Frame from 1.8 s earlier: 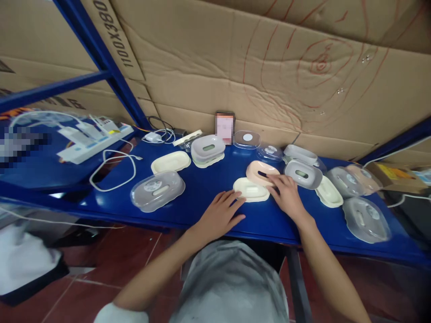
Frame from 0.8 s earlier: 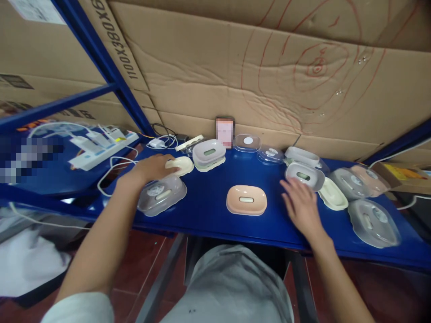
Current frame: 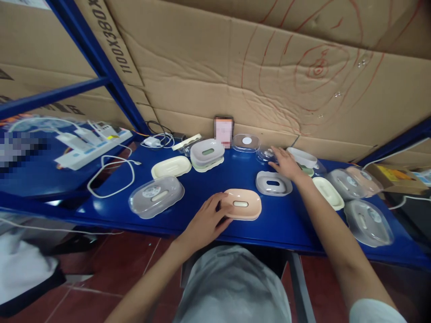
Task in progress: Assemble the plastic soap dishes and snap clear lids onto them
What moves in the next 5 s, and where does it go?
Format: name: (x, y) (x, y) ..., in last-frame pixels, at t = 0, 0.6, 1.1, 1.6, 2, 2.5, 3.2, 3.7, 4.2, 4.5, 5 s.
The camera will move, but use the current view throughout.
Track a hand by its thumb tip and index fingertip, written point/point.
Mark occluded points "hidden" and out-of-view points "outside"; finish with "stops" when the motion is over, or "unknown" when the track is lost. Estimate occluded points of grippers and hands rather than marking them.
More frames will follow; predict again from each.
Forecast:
peach slotted soap tray: (241, 204) (238, 204) (232, 206) (234, 185) (236, 179) stops
clear plastic lid: (267, 155) (243, 188) (233, 203) (234, 183) (236, 177) stops
gray slotted soap tray: (273, 183) (273, 183) (273, 183) (275, 204) (262, 211) (245, 212) (245, 211) (252, 213) (251, 204) (248, 211) (242, 211)
cream soap dish base: (329, 192) (329, 192) (329, 192) (329, 192) (329, 192) (329, 192) (320, 196) (268, 207) (250, 220) (248, 225) hidden
left hand: (229, 218)/(234, 210) (228, 218)/(225, 191) (230, 220)/(230, 194) (230, 198)/(224, 179) (250, 229)/(259, 211) (240, 229)/(244, 213) (238, 229)/(242, 217) (240, 231)/(244, 219) (240, 221)/(243, 201) (238, 225)/(241, 214) (238, 225)/(241, 220)
right hand: (270, 160)/(270, 147) (247, 198)/(243, 179) (237, 221)/(231, 195) (274, 219)/(267, 206) (264, 198)/(255, 191) (269, 170)/(267, 163) (301, 207)/(300, 198) (277, 226)/(284, 204) (265, 222)/(261, 211) (261, 233)/(256, 221) (264, 216)/(257, 200)

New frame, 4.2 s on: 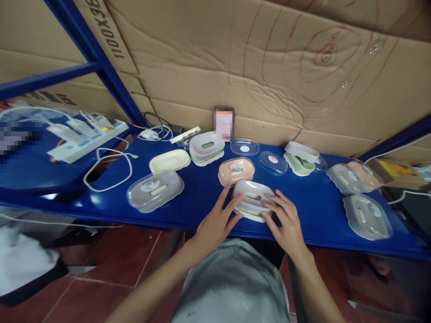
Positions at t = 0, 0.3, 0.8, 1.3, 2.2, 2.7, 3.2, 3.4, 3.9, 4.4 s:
gray slotted soap tray: (254, 197) (250, 204) (245, 204) (244, 208) (258, 211) (258, 188) (261, 184) stops
clear plastic lid: (273, 161) (273, 161) (273, 161) (276, 183) (259, 206) (258, 184) (261, 180) stops
cream soap dish base: (170, 161) (170, 161) (170, 161) (170, 161) (170, 161) (170, 161) (174, 159) (176, 161) (161, 151) (237, 207)
gray slotted soap tray: (302, 151) (302, 151) (302, 151) (302, 151) (302, 151) (302, 151) (302, 151) (302, 151) (304, 151) (276, 193)
left hand: (240, 215)/(243, 195) (239, 218)/(241, 207) (238, 218)/(241, 214) (237, 220)/(239, 202) (228, 199)/(226, 181) (222, 172)/(226, 168) (180, 166)/(175, 152) (179, 164)/(176, 151) (164, 137)/(155, 139) (233, 196)/(238, 194)
right hand: (266, 215)/(261, 205) (261, 226)/(257, 215) (264, 210)/(258, 194) (277, 195)/(276, 181) (265, 223)/(263, 206) (266, 197)/(260, 182) (270, 197)/(264, 184) (275, 199)/(270, 185) (306, 156)/(304, 152) (285, 217)/(280, 207)

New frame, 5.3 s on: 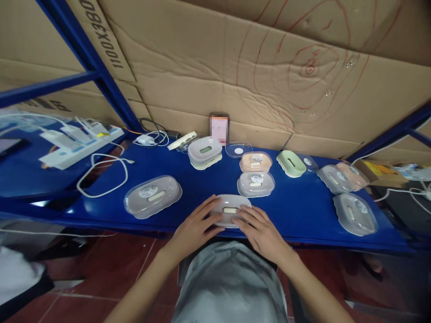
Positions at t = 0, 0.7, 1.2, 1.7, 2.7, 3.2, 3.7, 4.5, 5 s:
gray slotted soap tray: (230, 210) (231, 210) (231, 211) (228, 213) (264, 203) (268, 192) (269, 193) (277, 175) (277, 175)
clear plastic lid: (309, 163) (305, 163) (298, 186) (229, 211) (265, 200) (268, 190) (270, 190) (279, 173) (279, 173)
green slotted soap tray: (291, 162) (291, 162) (291, 162) (291, 162) (292, 162) (295, 158) (282, 170) (247, 203) (275, 195)
cream soap dish base: hidden hidden hidden hidden (281, 157) (281, 157) (267, 172) (235, 208) (243, 215)
left hand: (221, 229)/(224, 219) (221, 227)/(224, 219) (220, 227)/(223, 218) (220, 230)/(221, 201) (257, 216)/(260, 179) (263, 206)/(264, 174) (264, 205)/(271, 182) (230, 198)/(234, 180) (231, 227)/(233, 213)
right hand: (244, 232)/(230, 224) (299, 169)/(305, 162) (312, 199)/(309, 186) (246, 229)/(232, 217) (292, 177)/(288, 169) (301, 167)/(298, 165) unknown

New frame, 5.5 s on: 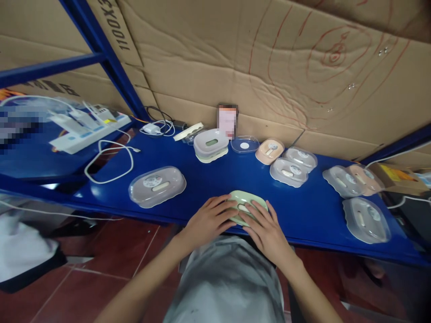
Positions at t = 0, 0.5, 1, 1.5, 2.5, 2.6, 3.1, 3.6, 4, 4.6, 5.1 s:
green slotted soap tray: (246, 206) (245, 212) (244, 209) (245, 209) (238, 206) (238, 206) (239, 205) (254, 198) (296, 157) (301, 158) (301, 158)
clear plastic lid: (244, 144) (244, 145) (276, 186) (279, 196) (241, 198) (242, 199) (241, 201) (255, 194) (296, 155) (302, 155) (302, 155)
gray slotted soap tray: (211, 142) (211, 142) (211, 142) (211, 142) (211, 142) (211, 142) (211, 142) (211, 142) (214, 143) (251, 177) (254, 176)
left hand: (235, 223)/(240, 213) (233, 224)/(236, 217) (234, 223)/(236, 216) (234, 223)/(237, 216) (233, 220)/(235, 192) (232, 220)/(235, 192) (232, 218)/(234, 194) (232, 210)/(235, 184) (215, 155)/(217, 144) (237, 172)/(238, 161) (213, 154)/(213, 149)
right hand: (247, 229)/(239, 215) (235, 162)/(236, 152) (287, 201)/(291, 189) (291, 212)/(298, 197) (248, 223)/(238, 208) (250, 223)/(235, 216) (244, 222)/(237, 205) (259, 211)/(261, 190) (294, 164)/(305, 149) (256, 191)/(248, 183) (258, 190)/(252, 182)

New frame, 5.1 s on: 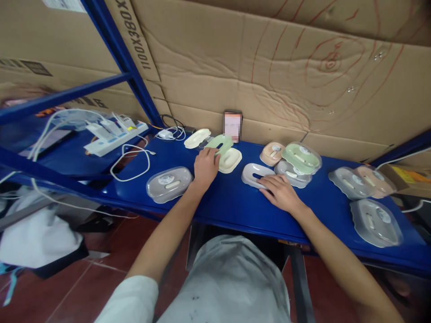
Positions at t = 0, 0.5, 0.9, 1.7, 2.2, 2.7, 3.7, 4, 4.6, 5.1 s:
gray slotted soap tray: (258, 176) (268, 179) (256, 188) (246, 192) (246, 192) (250, 192) (252, 189) stops
green slotted soap tray: (220, 145) (222, 154) (222, 154) (227, 152) (238, 159) stops
cream soap dish base: (230, 161) (234, 169) (243, 199) hidden hidden hidden hidden hidden hidden hidden
clear plastic lid: (208, 143) (208, 143) (208, 143) (208, 143) (213, 144) (216, 146) (257, 181) (251, 186) (254, 185) (254, 184)
left hand: (219, 155)/(220, 151) (229, 181)/(234, 179) (234, 204)/(242, 193) (221, 155)/(224, 147) (214, 146)/(211, 141) (222, 149)/(212, 143) (247, 199)/(255, 182) (241, 202)/(246, 189) (245, 201)/(252, 194) (246, 200)/(252, 195)
right hand: (261, 189)/(256, 182) (269, 192)/(266, 183) (262, 205)/(255, 195) (249, 211)/(243, 200) (249, 210)/(244, 200) (254, 210)/(250, 201) (261, 198)/(263, 180) (259, 205)/(257, 189) (262, 205)/(259, 187) (265, 205)/(261, 188)

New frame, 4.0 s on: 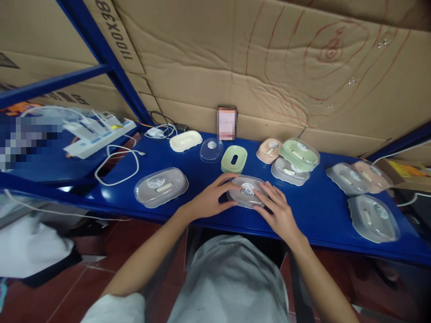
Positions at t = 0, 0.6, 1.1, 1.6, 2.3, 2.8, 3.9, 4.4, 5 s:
gray slotted soap tray: (247, 192) (249, 191) (249, 190) (249, 191) (250, 194) (267, 180) stops
green slotted soap tray: (234, 160) (234, 160) (234, 160) (234, 160) (234, 160) (231, 172) (237, 191) (237, 193) (271, 202)
cream soap dish base: (185, 141) (185, 141) (185, 141) (185, 141) (185, 141) (185, 141) (183, 139) (209, 146) (225, 204)
clear plastic lid: (247, 189) (250, 188) (250, 188) (250, 189) (251, 192) (269, 178) stops
left hand: (237, 203)/(242, 190) (241, 202)/(248, 194) (242, 201)/(249, 195) (242, 202)/(250, 196) (242, 199)/(248, 193) (225, 189)/(229, 185) (204, 153)/(202, 144) (204, 161)/(208, 156) (228, 220)/(238, 210)
right hand: (256, 205)/(254, 189) (259, 206)/(256, 188) (262, 205)/(258, 188) (263, 206)/(263, 189) (265, 210)/(262, 194) (273, 205)/(272, 189) (252, 202)/(238, 195) (247, 207)/(238, 201) (279, 220)/(273, 211)

